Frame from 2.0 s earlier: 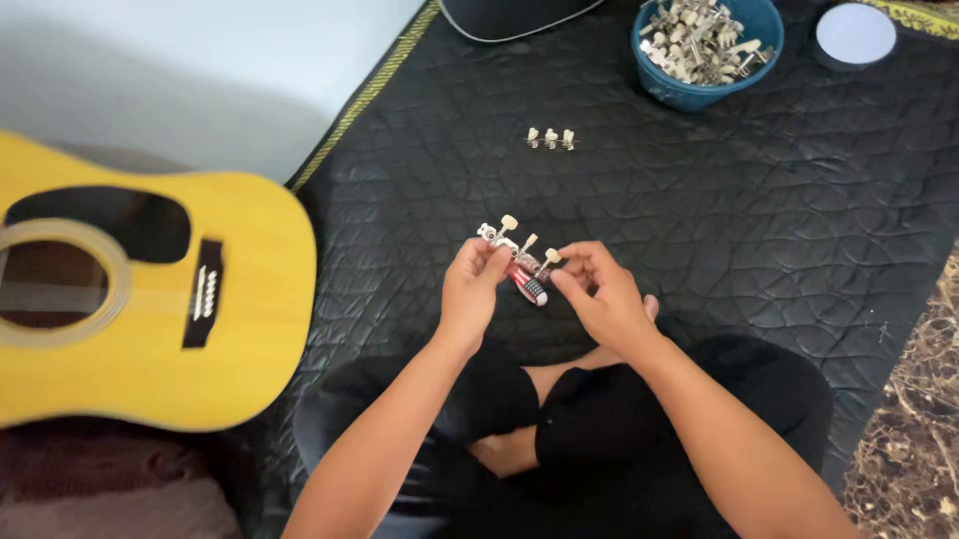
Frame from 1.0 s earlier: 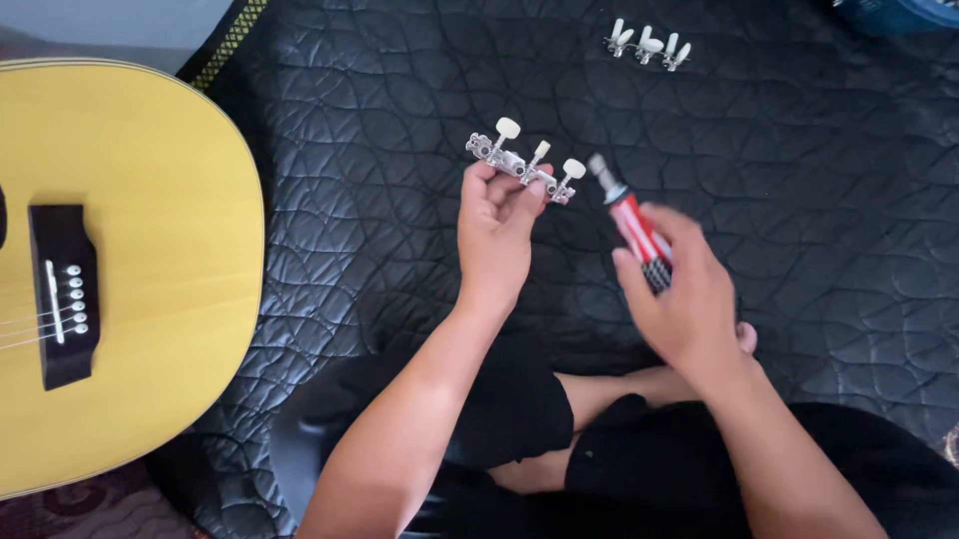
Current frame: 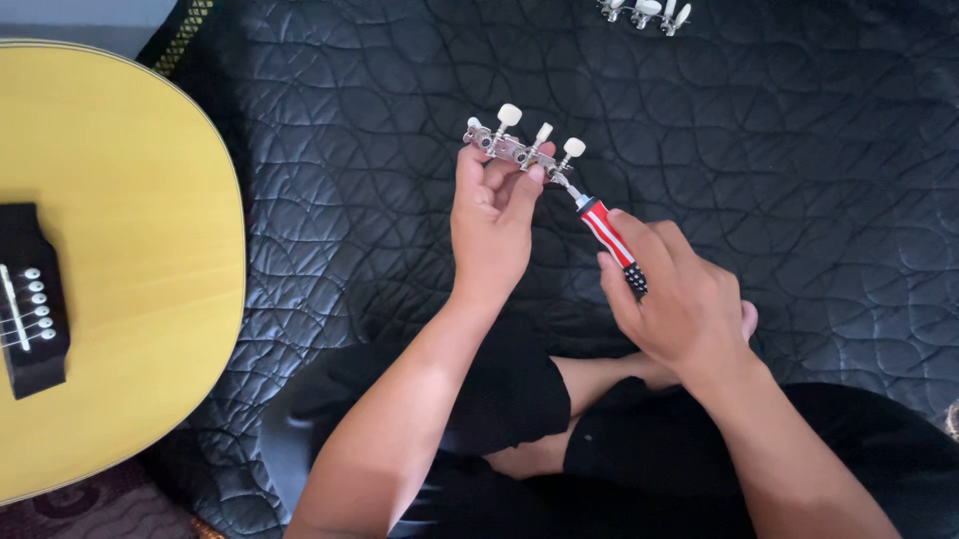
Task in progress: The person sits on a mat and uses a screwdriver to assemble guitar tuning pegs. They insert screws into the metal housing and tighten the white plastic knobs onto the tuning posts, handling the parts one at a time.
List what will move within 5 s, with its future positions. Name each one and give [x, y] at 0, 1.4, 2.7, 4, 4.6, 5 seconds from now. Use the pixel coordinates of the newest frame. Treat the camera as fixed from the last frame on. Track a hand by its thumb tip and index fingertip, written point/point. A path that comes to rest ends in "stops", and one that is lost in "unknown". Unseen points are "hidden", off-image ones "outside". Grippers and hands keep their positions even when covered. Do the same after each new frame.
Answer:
metal three-peg tuner strip with white knobs: [518, 153] [522, 176] [541, 175] [562, 185] [573, 197] [583, 194]
American flag pattern screwdriver: [604, 231] [605, 230] [612, 247] [620, 249] [622, 253] [646, 242]
left hand: [542, 169]/[515, 148] [536, 183]/[521, 167] [562, 193]/[550, 156] [552, 216]/[566, 186] [574, 224]/[575, 190] [580, 224]/[560, 147]
right hand: [611, 253]/[610, 217] [613, 255]/[615, 239] [612, 262]/[619, 237] [619, 266]/[629, 238] [622, 279]/[634, 247] [643, 258]/[663, 232]

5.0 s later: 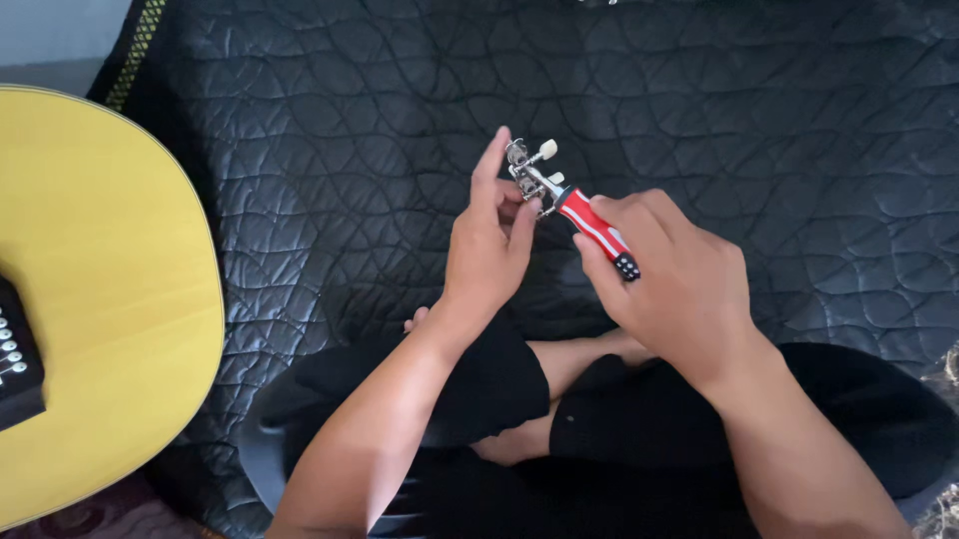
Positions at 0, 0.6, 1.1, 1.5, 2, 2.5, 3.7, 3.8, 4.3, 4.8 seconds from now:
metal three-peg tuner strip with white knobs: [529, 177] [534, 180] [535, 179] [532, 176] [541, 181] [540, 173] [545, 184] [544, 184] [549, 185] [536, 180]
American flag pattern screwdriver: [586, 219] [585, 217] [591, 219] [594, 215] [626, 191] [625, 192] [619, 220] [623, 215] [624, 204] [616, 236]
left hand: [531, 208]/[500, 132] [536, 211]/[515, 137] [525, 214]/[529, 150] [510, 211]/[530, 151] [550, 205]/[519, 133] [552, 205]/[512, 127] [550, 214]/[545, 178] [551, 216]/[547, 177] [553, 214]/[549, 176] [544, 204]/[534, 182]
right hand: [587, 235]/[603, 207] [589, 231]/[604, 203] [590, 234]/[599, 215] [594, 227]/[594, 218] [598, 224]/[615, 176] [588, 227]/[620, 174] [595, 246]/[610, 193] [593, 240]/[616, 194] [596, 230]/[624, 186] [604, 241]/[605, 213]

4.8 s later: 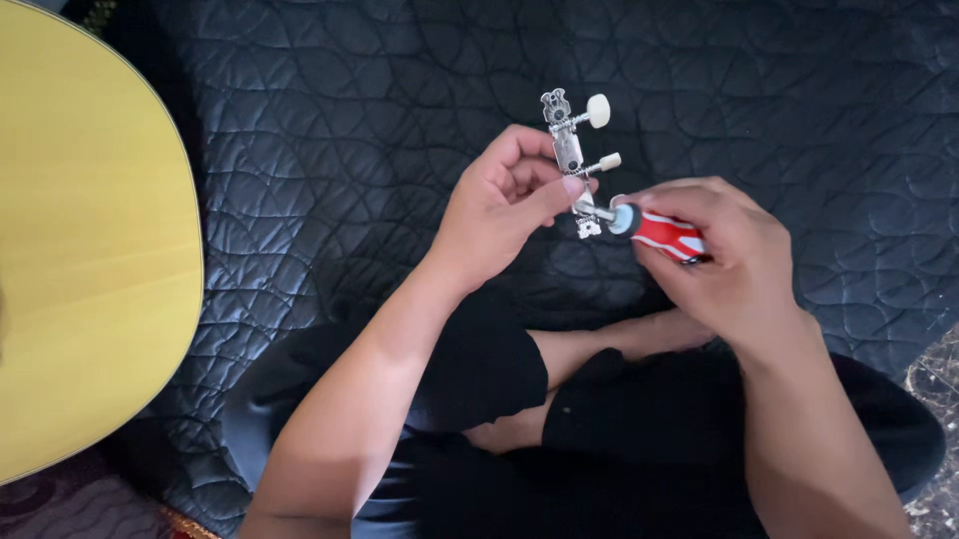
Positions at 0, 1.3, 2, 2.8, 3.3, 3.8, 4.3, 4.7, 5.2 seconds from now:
American flag pattern screwdriver: [649, 228] [642, 253] [643, 236] [650, 217] [674, 197] [650, 231] [654, 220] [648, 214] [670, 200]
left hand: [580, 188]/[569, 164] [571, 179]/[561, 172] [574, 181]/[565, 176] [573, 181]/[566, 171] [570, 175]/[561, 163] [568, 173]/[563, 168] [573, 183]/[567, 173] [576, 185]/[574, 176] [567, 173]/[563, 161]
right hand: [633, 232]/[642, 203] [619, 254]/[643, 221] [620, 239]/[657, 202] [613, 230]/[658, 191] [634, 218]/[680, 176] [615, 244]/[659, 197] [609, 239]/[659, 193] [607, 234]/[656, 194] [628, 217]/[676, 184]

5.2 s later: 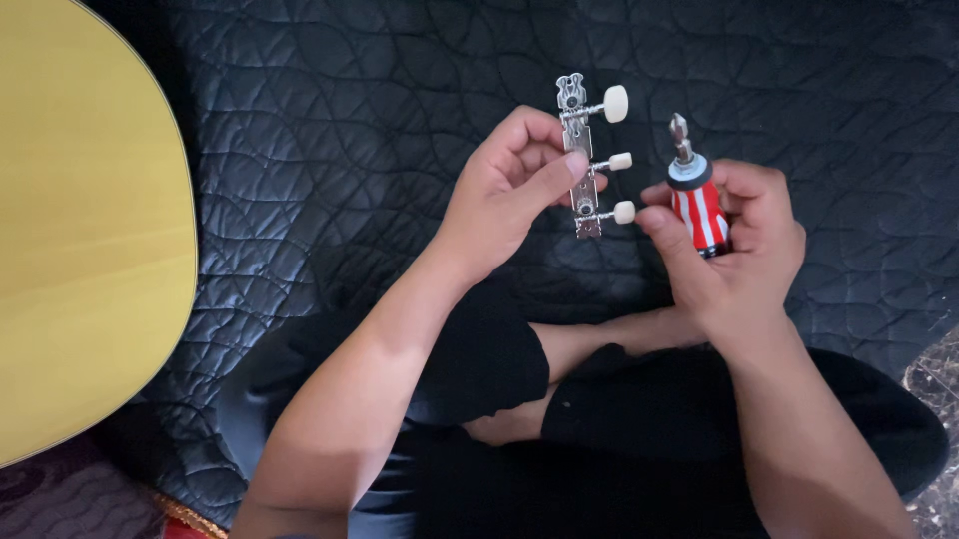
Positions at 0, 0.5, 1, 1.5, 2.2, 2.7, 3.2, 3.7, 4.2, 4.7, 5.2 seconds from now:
metal three-peg tuner strip with white knobs: [580, 156] [579, 154] [578, 151] [551, 146] [518, 139] [562, 135] [599, 173] [605, 180] [622, 194] [586, 166] [585, 170]
American flag pattern screwdriver: [695, 196] [711, 192] [699, 195] [692, 197] [659, 187] [601, 220] stops
left hand: [581, 164]/[577, 151] [581, 164]/[571, 151] [578, 162]/[572, 149] [534, 139]/[560, 124] [506, 122]/[537, 119] [569, 148]/[561, 118] [604, 204]/[604, 164] [604, 213]/[607, 177] [607, 224]/[619, 189] [589, 192]/[584, 158] [586, 190]/[584, 160]
right hand: [643, 211]/[696, 178] [665, 205]/[711, 173] [655, 209]/[696, 178] [651, 211]/[693, 181] [629, 213]/[665, 173] [599, 187]/[598, 157] [635, 185]/[623, 181] [664, 164]/[643, 176] [680, 155]/[658, 212] [603, 226]/[602, 201] [595, 239]/[597, 210]

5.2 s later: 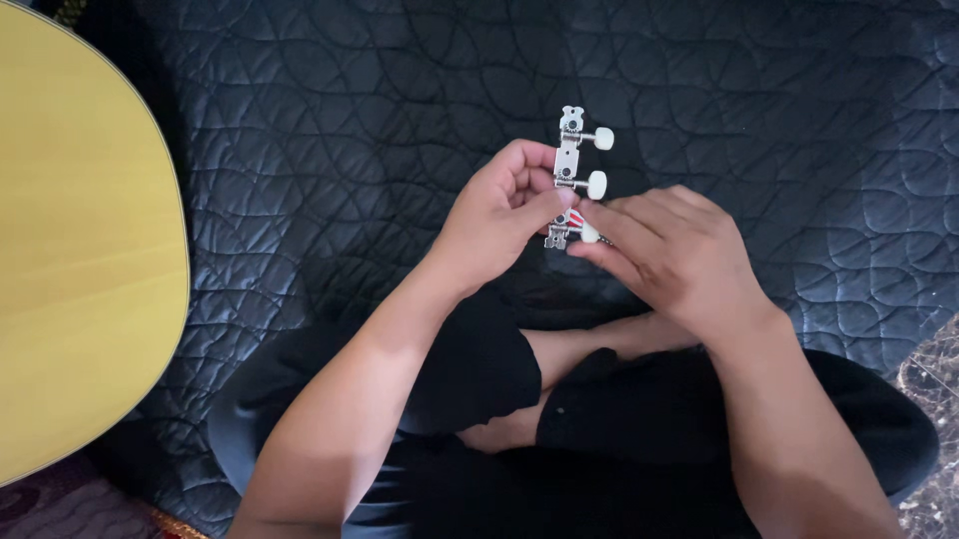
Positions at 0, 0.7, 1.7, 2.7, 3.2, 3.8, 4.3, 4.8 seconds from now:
metal three-peg tuner strip with white knobs: [566, 177] [571, 167] [617, 155] [789, 34] hidden hidden hidden hidden
metal three-peg tuner strip with white knobs: hidden hidden outside outside outside [610, 17] [599, 165] [526, 121]
left hand: [569, 196]/[567, 166] [576, 195]/[569, 158] [540, 252]/[542, 203] [542, 255]/[537, 217] [550, 251]/[542, 224] [573, 188]/[553, 162] [589, 191]/[589, 139] [542, 149]/[531, 100]
right hand: [577, 245]/[578, 216] [579, 235]/[581, 193] [621, 200]/[631, 179] [785, 76]/[805, 61] outside [637, 65]/[638, 44] [603, 221]/[612, 188] [586, 241]/[593, 196]

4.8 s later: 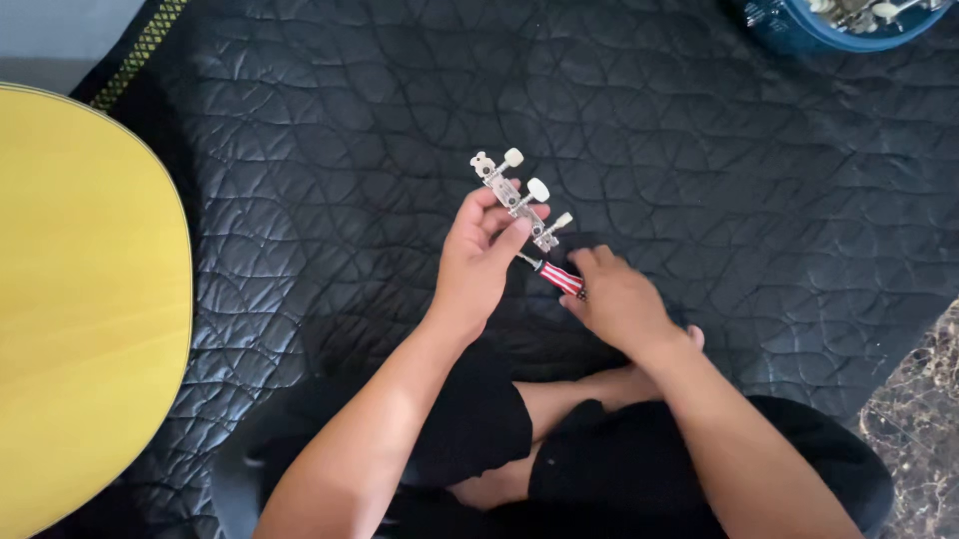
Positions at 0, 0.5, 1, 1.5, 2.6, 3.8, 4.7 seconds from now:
American flag pattern screwdriver: [559, 277] [591, 236] [575, 267] [577, 266] [576, 275] [564, 280] [573, 281]
metal three-peg tuner strip with white knobs: [515, 202] [487, 185] [497, 186] [512, 198] [507, 223] [509, 215] [528, 219]
left hand: [528, 223]/[519, 182] [512, 213]/[490, 170] [520, 216]/[496, 172] [521, 218]/[509, 200] [512, 232]/[512, 211] [523, 229]/[517, 200] [523, 244]/[520, 217]
right hand: [568, 299]/[573, 260] [583, 268]/[603, 212] [571, 285]/[576, 254] [579, 282]/[577, 249] [566, 286]/[574, 262] [559, 294]/[562, 262] [574, 294]/[577, 251]

